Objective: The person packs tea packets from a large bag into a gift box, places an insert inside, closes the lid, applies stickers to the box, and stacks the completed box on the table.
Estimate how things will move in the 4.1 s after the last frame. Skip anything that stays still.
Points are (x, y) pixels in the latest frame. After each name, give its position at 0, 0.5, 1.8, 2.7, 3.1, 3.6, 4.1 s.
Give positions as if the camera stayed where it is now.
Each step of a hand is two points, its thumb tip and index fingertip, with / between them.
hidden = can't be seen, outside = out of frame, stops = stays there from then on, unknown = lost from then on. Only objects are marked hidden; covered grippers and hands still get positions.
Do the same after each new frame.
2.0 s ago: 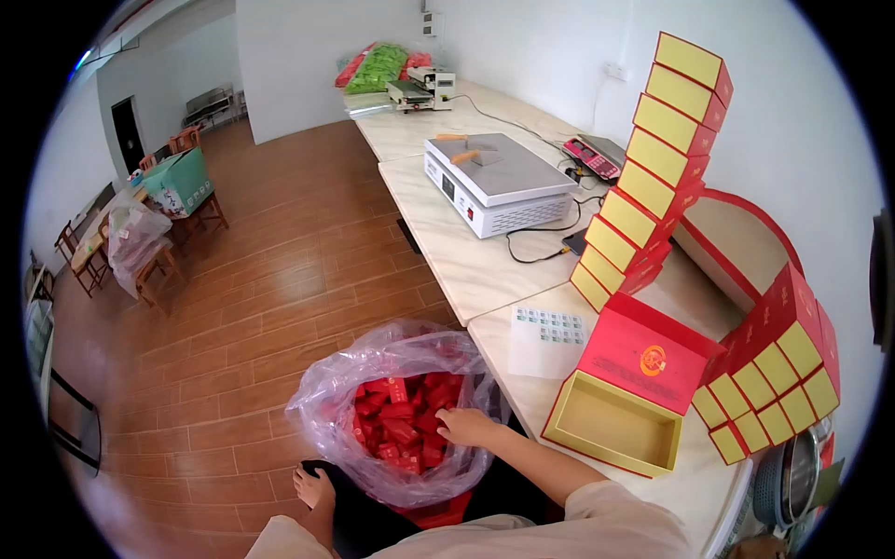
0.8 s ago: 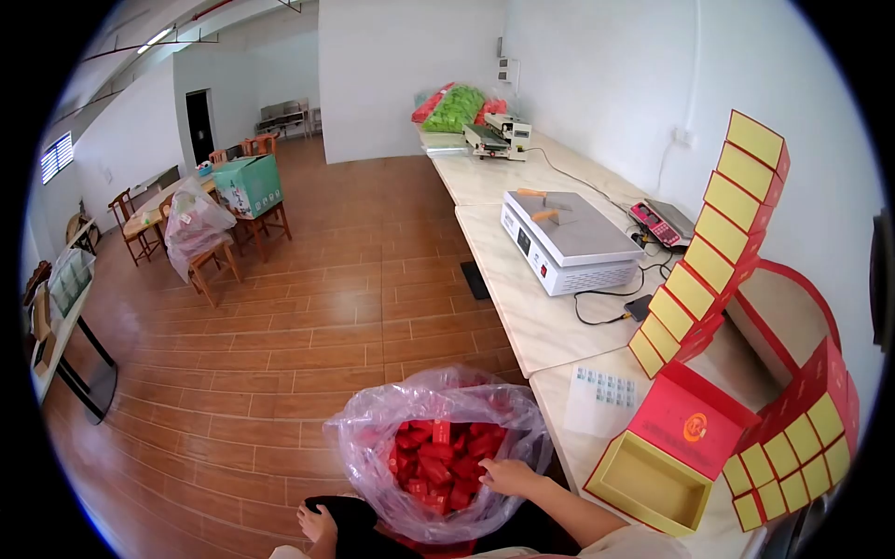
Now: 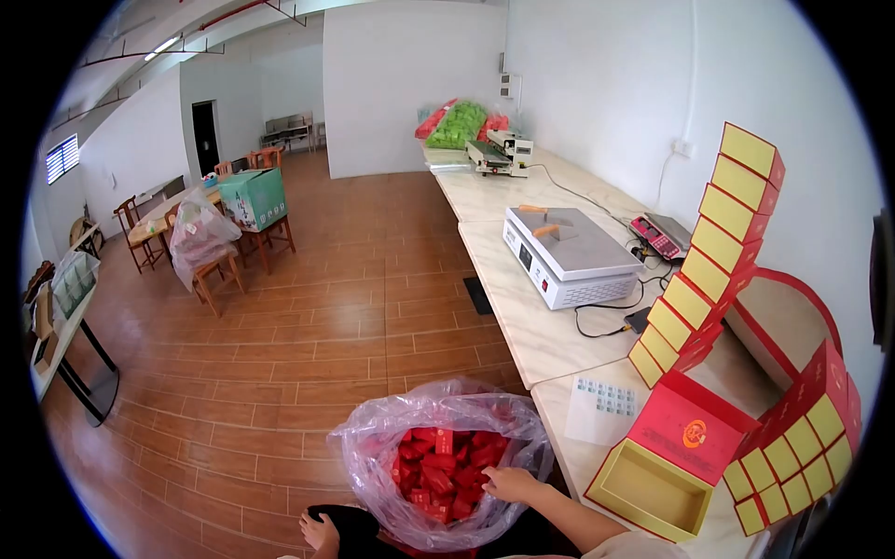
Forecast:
bunch of red tea packets: hidden hidden hidden hidden hidden (424, 458) (441, 473)
right hand: (484, 486)/(487, 474) (482, 487)/(486, 474) (477, 496)/(480, 486) (410, 458)/(406, 433) (420, 438)/(417, 427) (434, 464)/(435, 455) (457, 477)/(453, 471)

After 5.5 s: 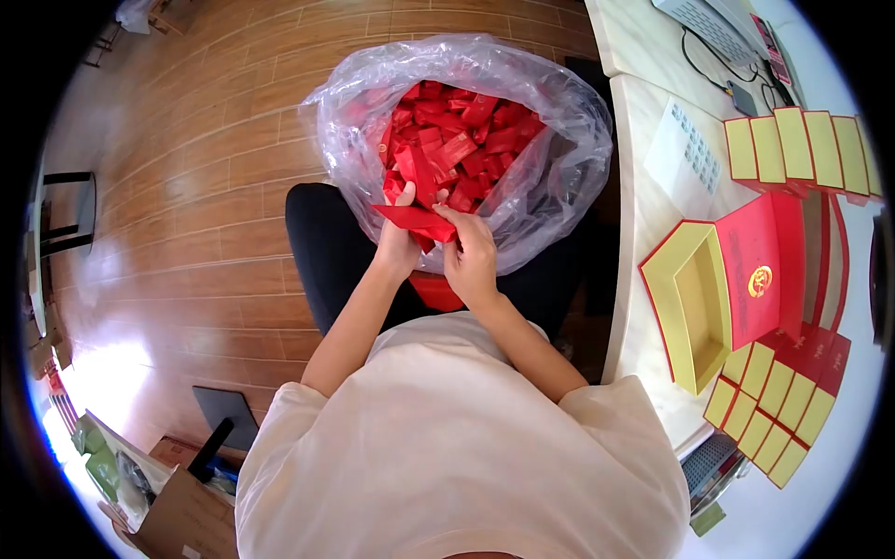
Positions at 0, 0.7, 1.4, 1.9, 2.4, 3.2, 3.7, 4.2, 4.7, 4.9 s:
bunch of red tea packets: (418, 212) (430, 257) (454, 267) (472, 278) (477, 281) (450, 255) (453, 264) (447, 268) (458, 304) (460, 296)
left hand: (401, 181)/(427, 179) (413, 229)/(436, 230) (438, 249)/(461, 248) (464, 260)/(466, 246) (491, 273)/(476, 240) (466, 233)/(447, 212) (471, 250)/(458, 224) (464, 260)/(443, 220) (477, 307)/(460, 258) (478, 301)/(463, 256)
right hand: (448, 236)/(441, 208) (460, 251)/(448, 233) (454, 289)/(470, 270) (482, 248)/(488, 228) (495, 255)/(494, 234) (469, 295)/(468, 281) (464, 309)/(465, 290) (486, 274)/(489, 257) (461, 277)/(462, 266) (487, 264)/(485, 243)

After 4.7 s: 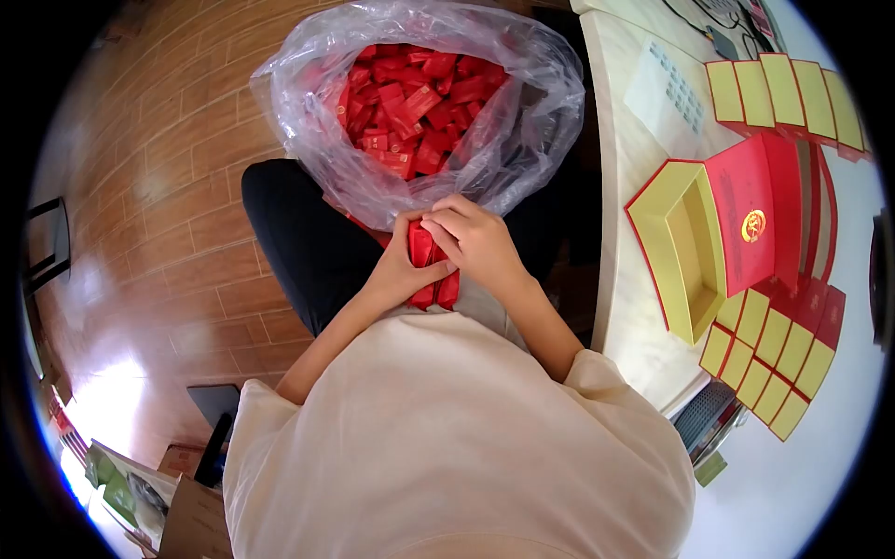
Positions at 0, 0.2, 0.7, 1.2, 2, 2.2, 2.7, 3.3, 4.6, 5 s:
bunch of red tea packets: (432, 263) (433, 253) (716, 245) (686, 228) (685, 214) stops
left hand: (452, 264)/(429, 213) (452, 257)/(432, 210) (750, 258)/(756, 203) (730, 204)/(713, 185) (592, 151)/(593, 141) (454, 168)/(453, 160) (388, 197)/(383, 201) (366, 156)/(368, 157) (402, 171)/(373, 143) (392, 152)/(357, 143)
right hand: (431, 233)/(431, 221) (458, 216)/(455, 194) (751, 256)/(760, 219) (729, 221)/(715, 208) (720, 247)/(720, 250) (566, 187)/(577, 181) (381, 160)/(396, 134) (384, 145)/(393, 128) (365, 150)/(364, 139) (399, 116)/(402, 97)

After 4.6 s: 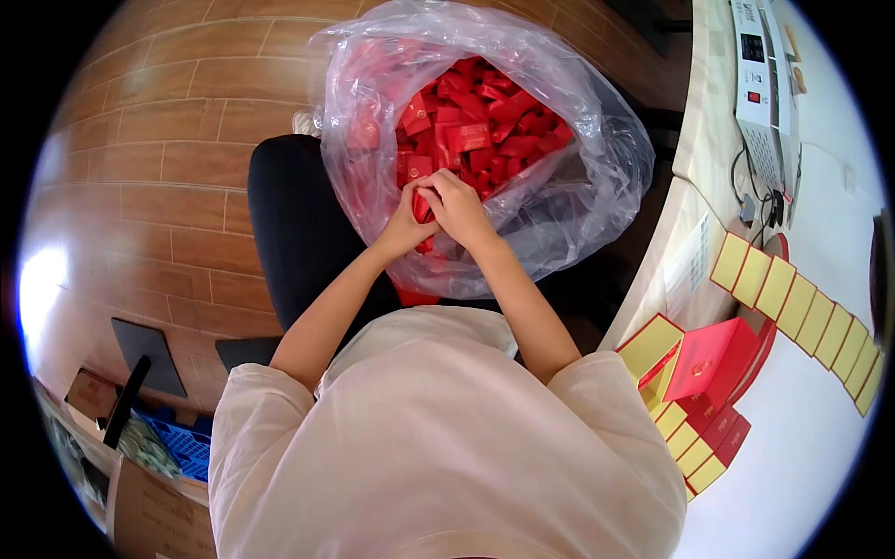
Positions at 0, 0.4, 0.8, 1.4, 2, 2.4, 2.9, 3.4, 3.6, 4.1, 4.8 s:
bunch of red tea packets: (422, 214) (417, 187) (416, 182) (423, 181) (423, 178) (457, 200) (518, 286) (682, 425) (661, 400) (650, 395) (643, 379)
left hand: (445, 225)/(422, 177) (442, 201)/(402, 164) (438, 175)/(404, 158) (439, 179)/(404, 154) (441, 175)/(404, 154) (467, 210)/(444, 159) (537, 300)/(524, 229) (688, 435)/(711, 401) (683, 401)/(691, 377) (674, 382)/(689, 372) (630, 414)/(652, 353)
right hand: (423, 193)/(424, 179) (448, 147)/(460, 128) (500, 152)/(509, 142) (439, 194)/(438, 186) (462, 151)/(475, 144) (492, 193)/(484, 189) (557, 273)/(554, 246) (699, 429)/(706, 411) (683, 404)/(683, 386) (671, 388)/(674, 378) (669, 379)/(669, 371)

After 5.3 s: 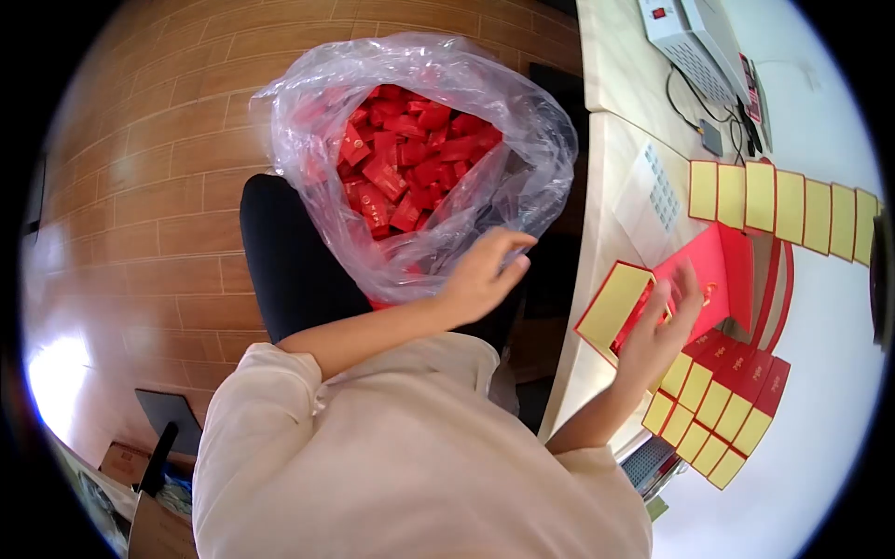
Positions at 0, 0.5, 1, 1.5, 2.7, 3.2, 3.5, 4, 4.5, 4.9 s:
bunch of red tea packets: hidden hidden (357, 160) (386, 165) (310, 184) (323, 183) (324, 180) (324, 183) stops
left hand: (523, 264)/(528, 242) (323, 194)/(328, 188) (326, 185)/(335, 182) (344, 177)/(340, 172) (324, 173)/(311, 181) (341, 175)/(320, 175) (337, 168)/(318, 173) (333, 166)/(325, 173) (341, 171)/(314, 168) (349, 179)/(318, 167)
right hand: (654, 279)/(674, 266) (353, 143)/(368, 128) (343, 145)/(353, 144) (394, 166)/(390, 158) (376, 157)/(378, 162) (359, 181)/(366, 175) (375, 194)/(382, 160) (382, 168)/(388, 165) (369, 174)/(361, 157) (328, 156)/(329, 149)

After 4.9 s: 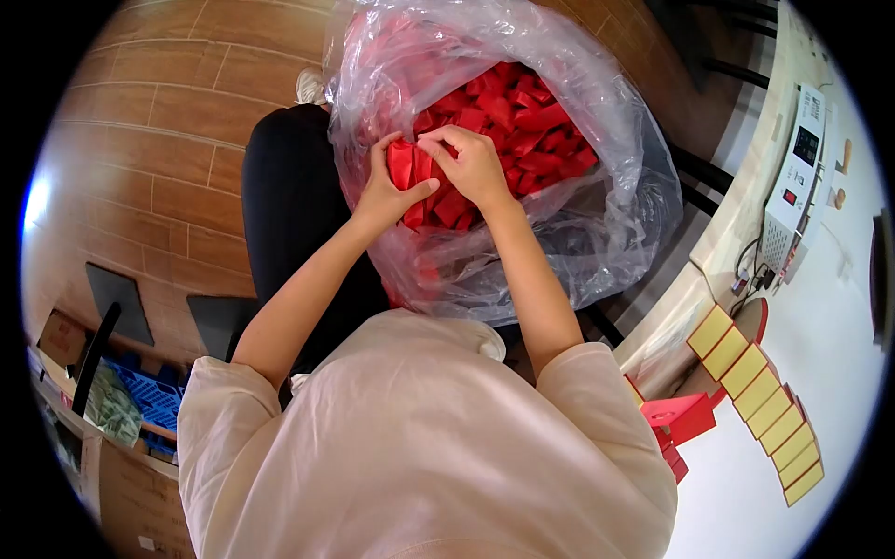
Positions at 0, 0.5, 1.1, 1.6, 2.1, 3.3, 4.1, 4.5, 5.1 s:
bunch of red tea packets: (411, 172) (415, 170) (475, 207) (610, 440) (621, 463) (601, 447) hidden hidden hidden
red tea packet: hidden hidden hidden hidden hidden hidden hidden (567, 152) (532, 178)
left hand: (435, 182)/(394, 134) (440, 181)/(400, 131) (498, 215)/(467, 164) (608, 453)/(652, 406) (632, 472)/(653, 446) (612, 455)/(628, 452) (444, 178)/(453, 173) (452, 167)/(458, 166) (454, 166)/(454, 167)
right hand: (424, 145)/(426, 130) (453, 126)/(485, 120) (514, 181)/(504, 172) (628, 442)/(653, 422) (641, 472)/(644, 455) (627, 445)/(624, 442) (528, 183)/(558, 158) (539, 172)/(544, 130) (518, 200)/(537, 184)

